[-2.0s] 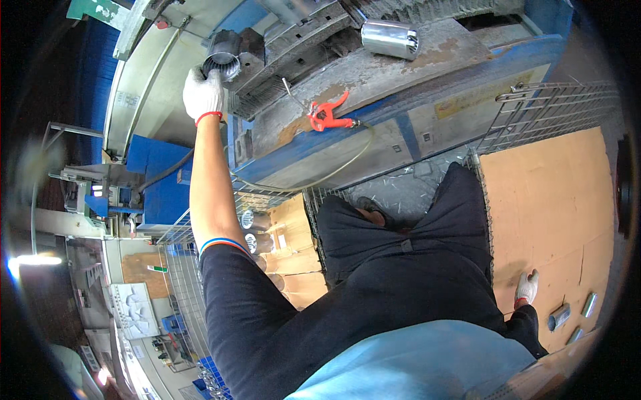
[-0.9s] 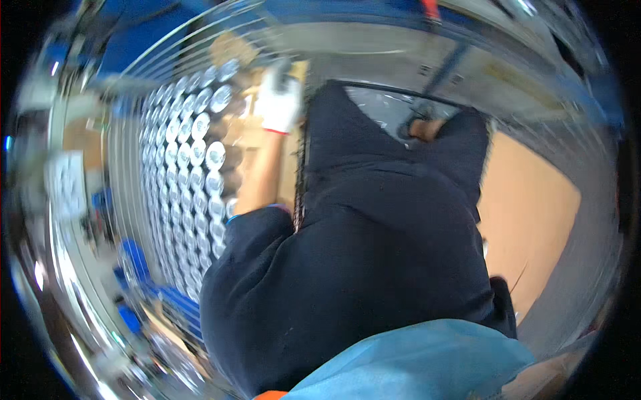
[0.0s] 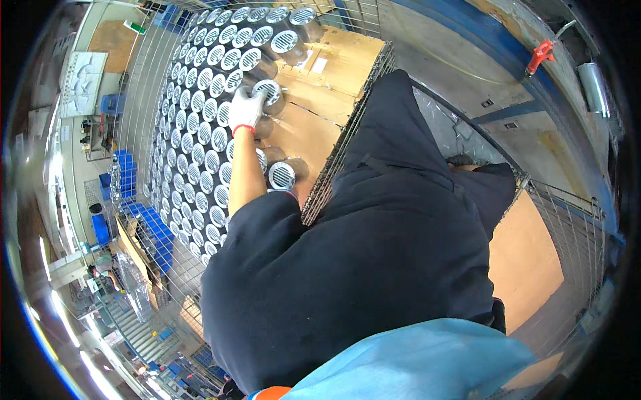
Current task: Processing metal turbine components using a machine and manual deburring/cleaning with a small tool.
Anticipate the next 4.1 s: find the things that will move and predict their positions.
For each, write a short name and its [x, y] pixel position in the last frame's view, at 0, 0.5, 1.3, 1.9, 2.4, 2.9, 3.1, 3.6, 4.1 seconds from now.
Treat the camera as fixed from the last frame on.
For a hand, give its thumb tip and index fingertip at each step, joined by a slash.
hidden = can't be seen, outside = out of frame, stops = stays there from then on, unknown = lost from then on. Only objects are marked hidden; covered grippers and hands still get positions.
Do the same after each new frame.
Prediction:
finned metal cylinder: [268, 96] [289, 81] outside outside stops
slotted metal cylinder: [257, 124] [247, 90] stops
left hand: [264, 92]/[254, 92] [292, 94]/[269, 86] outside/[366, 4] outside [409, 18]/[410, 14] [348, 82]/[353, 77] [347, 84]/[351, 80] [343, 89]/[346, 85] [348, 89]/[352, 86]

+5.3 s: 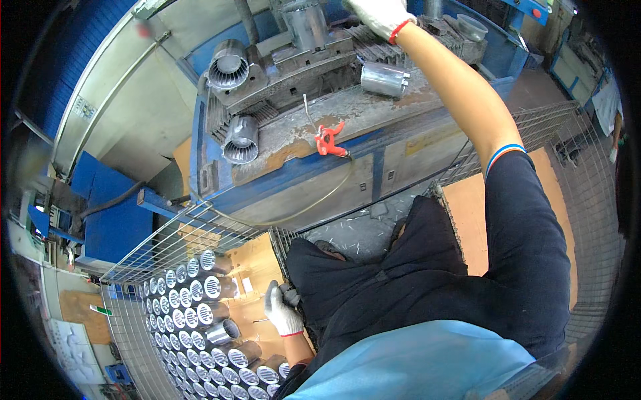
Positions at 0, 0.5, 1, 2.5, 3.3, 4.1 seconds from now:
finned metal cylinder: [385, 80] [385, 80] [385, 80] [496, 235] stops
red air blow gun: [330, 141] [330, 141] [330, 141] [473, 233] [480, 240] [481, 237]
left hand: [275, 289]/[275, 282] [277, 286]/[277, 280] [273, 286]/[274, 280] [467, 242]/[462, 232] [478, 248]/[466, 241] [479, 243]/[482, 235]
right hand: outside outside [406, 46]/[415, 39] [485, 249]/[504, 227] [488, 247]/[508, 229] [485, 247]/[499, 227]

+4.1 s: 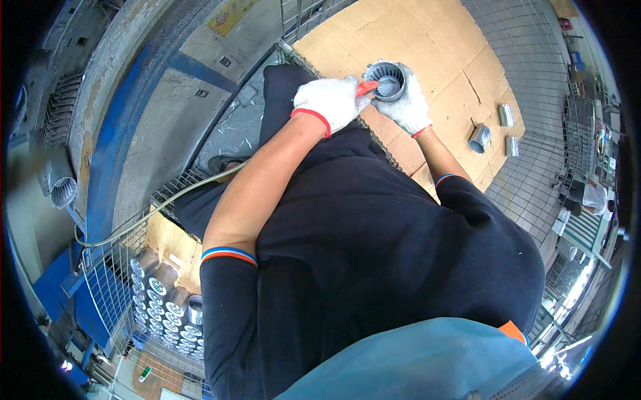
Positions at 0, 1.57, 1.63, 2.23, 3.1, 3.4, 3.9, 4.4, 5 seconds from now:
finned metal cylinder: [385, 82] [384, 83] [382, 83] [412, 107] [477, 159] hidden hidden hidden hidden
red air blow gun: [364, 89] [359, 89] [362, 87] [301, 71] [102, 146] [90, 119] [92, 129] stops
left hand: [362, 98]/[365, 85] [358, 102]/[343, 95] [362, 100]/[348, 92] [313, 85]/[299, 69] [107, 128]/[102, 128] [107, 103]/[92, 113] [176, 227]/[163, 231] [186, 284]/[185, 279] [175, 248]/[173, 241]
right hand: [377, 97]/[387, 67] [377, 99]/[390, 66] [375, 99]/[387, 67] [405, 112]/[420, 99] [460, 105]/[458, 107] [382, 31]/[383, 24] [271, 36]/[271, 18] [237, 56]/[239, 38] [250, 27]/[254, 2]

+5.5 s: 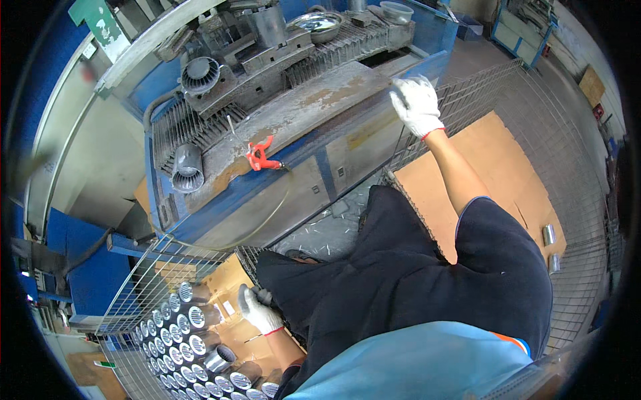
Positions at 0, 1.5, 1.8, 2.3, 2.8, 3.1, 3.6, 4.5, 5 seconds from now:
finned metal cylinder: [269, 26] [269, 26] [269, 26] [269, 26] [269, 26] [269, 26] [269, 26] [229, 60] [302, 57]
left hand: [246, 292]/[244, 286] [244, 282]/[244, 276] [239, 281]/[238, 275] [237, 283]/[250, 283] [239, 279]/[250, 288] [241, 279]/[248, 277] [239, 284]/[243, 276] [239, 296]/[242, 288] [214, 291]/[213, 283]
right hand: [394, 93]/[398, 81] [394, 91]/[396, 86] [393, 92]/[395, 85] [393, 91]/[396, 84] [393, 91]/[396, 83] [393, 90]/[396, 83] [395, 89]/[397, 80] [214, 51]/[253, 19] [303, 81]/[302, 45]

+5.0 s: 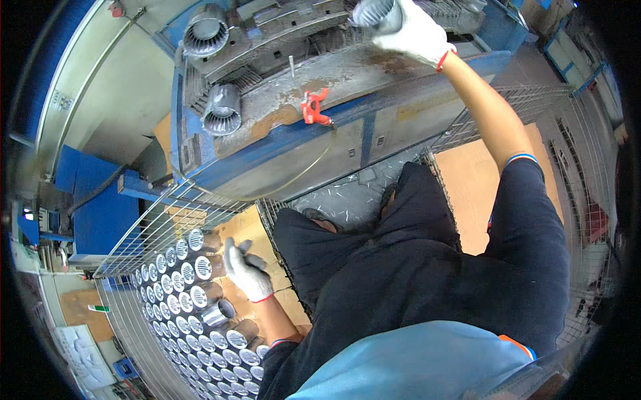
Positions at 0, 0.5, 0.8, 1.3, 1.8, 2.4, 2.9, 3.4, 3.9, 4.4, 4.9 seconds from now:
finned metal cylinder: [206, 31] [206, 31] [209, 30] [328, 4] [294, 1] hidden hidden hidden outside stops
finned metal cylinder: [221, 109] [221, 109] [221, 109] [221, 109] [221, 109] [221, 113] [190, 75] [202, 35] [194, 40] [194, 38] [208, 35]
finned metal cylinder: [378, 14] [384, 36] stops
left hand: [230, 247]/[229, 237] [192, 51]/[171, 54] [196, 25]/[186, 24] [263, 8]/outside [204, 115]/[190, 111] [204, 125]/[200, 108] [171, 105]/[159, 89] [191, 42]/[176, 45] [177, 41]/[168, 48] [178, 48]/[166, 40] [157, 91]/[137, 83]
right hand: [377, 39]/[380, 2] [392, 47]/[388, 18] [388, 43]/[385, 5] [327, 21]/outside outside outside [461, 121]/[465, 100] [482, 208]/[488, 199] [471, 219]/[476, 212] [466, 224]/[473, 218] [451, 228]/[459, 224]

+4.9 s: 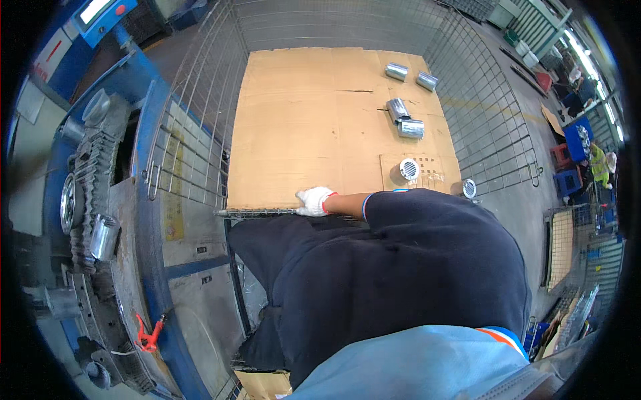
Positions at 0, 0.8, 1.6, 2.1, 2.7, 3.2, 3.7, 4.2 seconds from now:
right hand: [299, 211]/[301, 196] [310, 216]/[311, 206] [278, 210]/[277, 204] [309, 213]/[309, 203] [311, 211]/[307, 203] [133, 195]/[127, 191] [77, 208]/[71, 196] [73, 156]/[73, 145]

